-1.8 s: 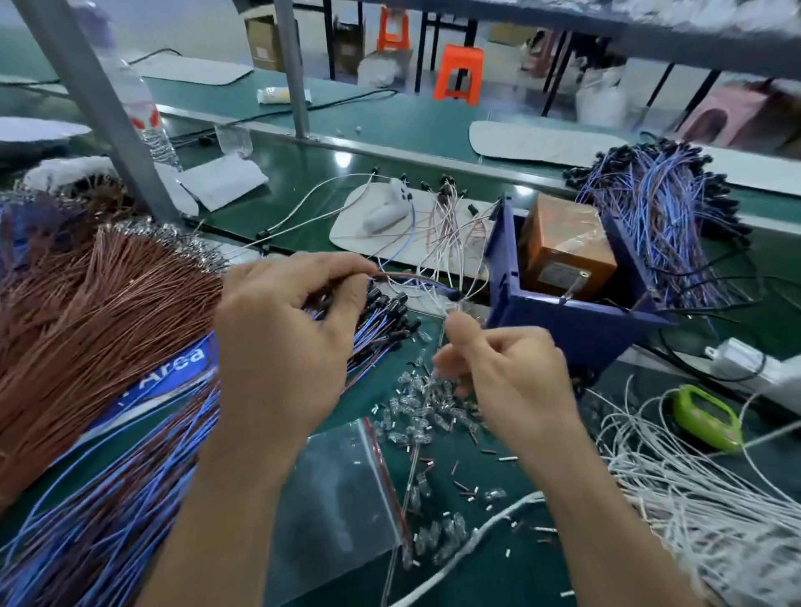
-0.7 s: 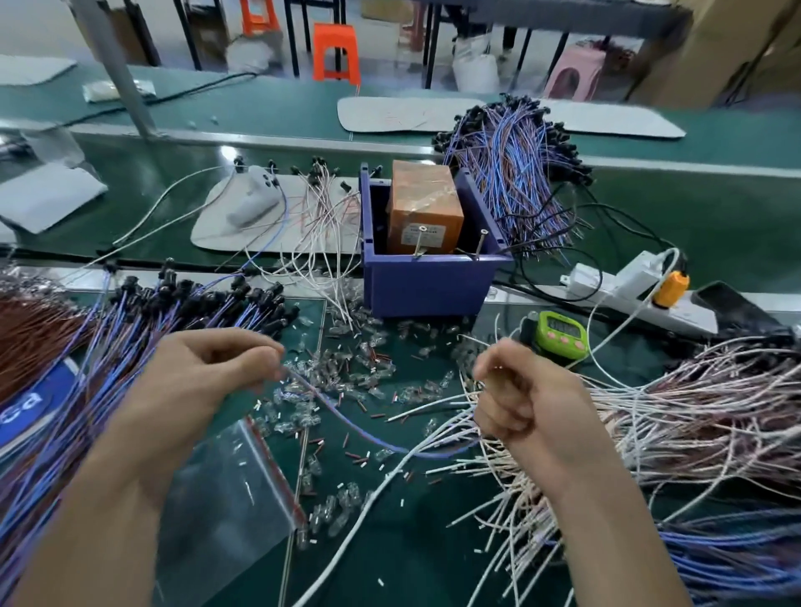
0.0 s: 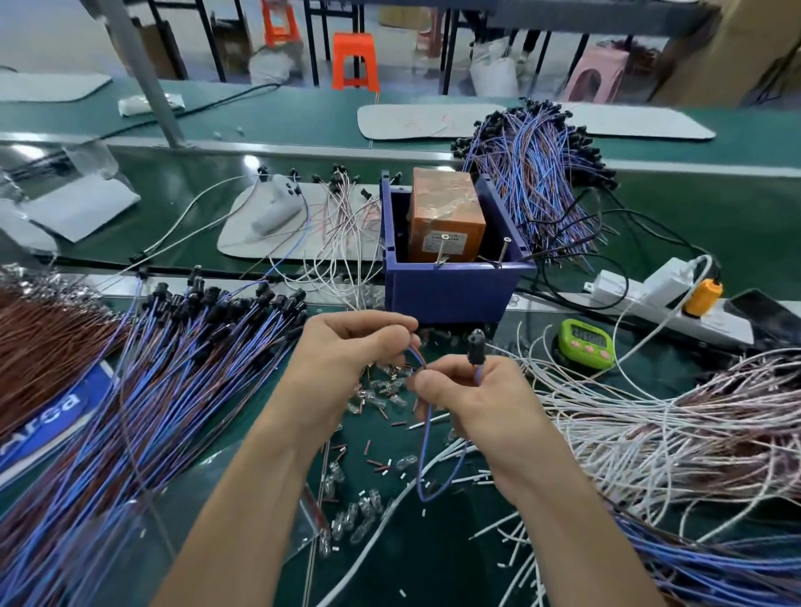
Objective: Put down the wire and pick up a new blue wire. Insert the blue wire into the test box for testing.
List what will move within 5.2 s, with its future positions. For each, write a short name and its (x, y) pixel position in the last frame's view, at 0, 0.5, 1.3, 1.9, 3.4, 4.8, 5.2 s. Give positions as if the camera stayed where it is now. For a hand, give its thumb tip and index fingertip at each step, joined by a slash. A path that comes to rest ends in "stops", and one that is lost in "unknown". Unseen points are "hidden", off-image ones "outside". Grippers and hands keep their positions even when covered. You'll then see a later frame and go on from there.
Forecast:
blue and brown wire with black socket: (425, 497) (430, 492) (470, 411) (473, 399) (472, 398) (477, 400) (480, 402)
small clear bulb: (478, 333) (496, 334) (534, 299) (557, 276) stops
left hand: (415, 340)/(416, 324) (431, 359)/(441, 353) (412, 313)/(428, 294) (416, 298)/(422, 304) (428, 293)/(443, 297) (438, 290)/(447, 294) (437, 294)/(447, 296)
right hand: (412, 383)/(414, 395) (426, 370)/(416, 380) (510, 307)/(493, 311) (496, 290)/(481, 300) stops

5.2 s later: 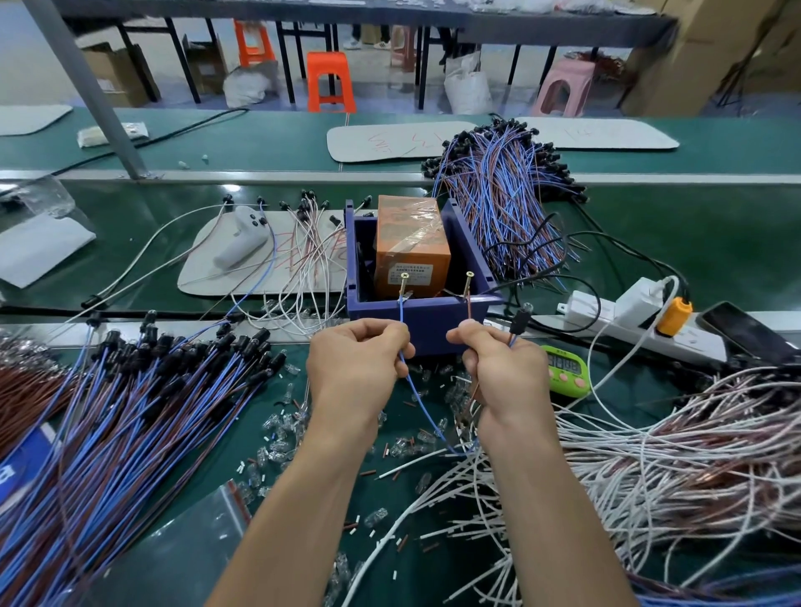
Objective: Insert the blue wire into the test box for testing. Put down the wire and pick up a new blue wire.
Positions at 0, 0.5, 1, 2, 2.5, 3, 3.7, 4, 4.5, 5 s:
blue and brown wire with black socket: (451, 447) (446, 444) (414, 460) (396, 499) (377, 481) (387, 486) (403, 503) (399, 496) (419, 491) (412, 511)
small clear bulb: (527, 308) (529, 306) (520, 326) (395, 413) hidden hidden hidden hidden hidden hidden
left hand: (401, 333)/(411, 337) (393, 332)/(402, 340) (310, 350)/(316, 355) (394, 410)/(399, 414) (413, 388)/(405, 446) (408, 379)/(401, 446) (402, 369)/(365, 421) (404, 370)/(393, 422) (362, 359)/(365, 410) (441, 367)/(448, 353)
right hand: (464, 326)/(451, 337) (465, 326)/(452, 336) (454, 374)/(435, 376) (388, 427)/(383, 452) (382, 447)/(391, 491) (389, 439)/(394, 481) (395, 420)/(397, 452) (390, 422)/(414, 475) (419, 416)/(429, 431) (426, 428)/(439, 455)

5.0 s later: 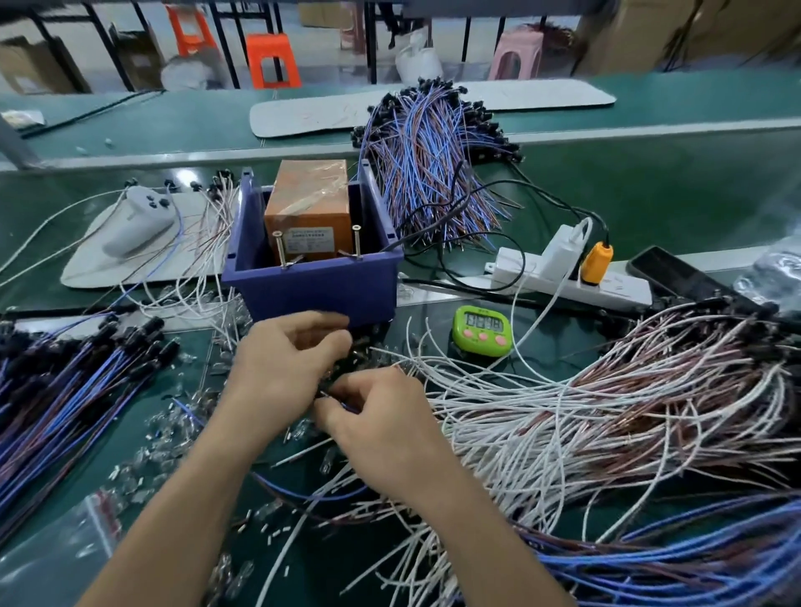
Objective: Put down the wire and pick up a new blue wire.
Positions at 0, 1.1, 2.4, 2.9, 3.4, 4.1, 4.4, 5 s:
blue and brown wire with black socket: (300, 496) (302, 494) (283, 453) (287, 456) (284, 455) (280, 460) stops
left hand: (346, 337)/(352, 321) (240, 367)/(254, 346) (286, 378)/(289, 359) (292, 378)/(292, 363) (292, 393)/(292, 369) (296, 402)/(290, 375) (296, 422)/(294, 386) (292, 411)/(298, 392)
right hand: (319, 403)/(334, 430) (316, 368)/(321, 401) (312, 394)/(296, 373) (304, 403)/(279, 379) (297, 401)/(274, 385) (294, 406)/(278, 410) (296, 414)/(284, 417) (296, 420)/(297, 432)

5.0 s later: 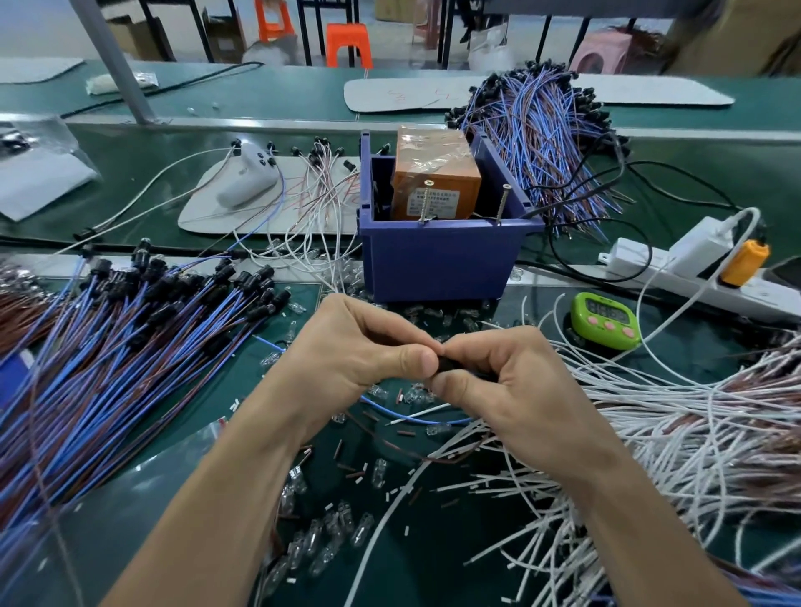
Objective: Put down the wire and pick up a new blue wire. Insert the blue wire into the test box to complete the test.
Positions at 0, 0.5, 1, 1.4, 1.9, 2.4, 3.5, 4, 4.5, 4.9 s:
blue and brown wire with black socket: (413, 419) (487, 414) (498, 366) (456, 412) (450, 461) (447, 490) (506, 414) stops
small clear bulb: hidden (552, 262) (620, 246) (476, 333) (536, 304) (511, 322) (560, 276) (554, 274) (558, 277) (548, 277)
left hand: (446, 364)/(443, 348) (498, 392)/(489, 339) (429, 368)/(437, 373) (415, 365)/(420, 367) (450, 329)/(459, 297) (453, 335)/(455, 345) (399, 296)/(415, 277) (389, 291)/(397, 283) (398, 257)/(407, 239) (402, 257)/(414, 249)
right hand: (428, 379)/(429, 391) (527, 289)/(525, 292) (586, 274)/(592, 277) (472, 341)/(452, 324) (465, 327)/(448, 345) (450, 362)/(428, 382) (493, 283)/(499, 320) (489, 284)/(496, 325) (491, 281)/(497, 327) (484, 286)/(498, 323)

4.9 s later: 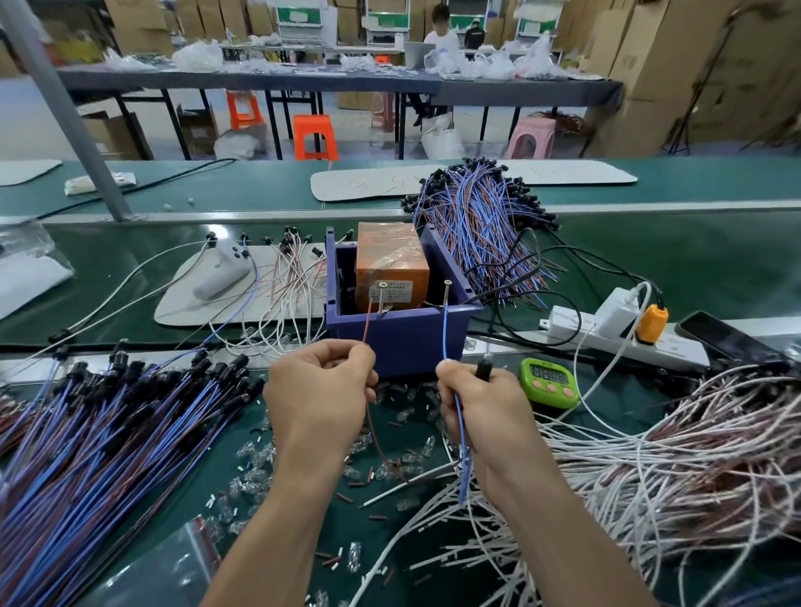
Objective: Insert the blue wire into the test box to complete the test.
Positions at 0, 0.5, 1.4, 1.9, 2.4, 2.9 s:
blue and brown wire with black socket: (464, 488) (465, 490) (466, 490) (545, 573) outside outside
small clear bulb: (488, 357) (493, 357) (492, 356) (592, 397) (778, 499) hidden
left hand: (366, 346)/(375, 341) (373, 348)/(383, 338) (367, 352)/(375, 336) (403, 373)/(418, 381) (714, 492)/(718, 494) (651, 483)/(654, 487)
right hand: (438, 365)/(450, 401) (442, 365)/(453, 401) (441, 367)/(442, 395) (504, 452)/(531, 458) (675, 589)/(707, 575) outside

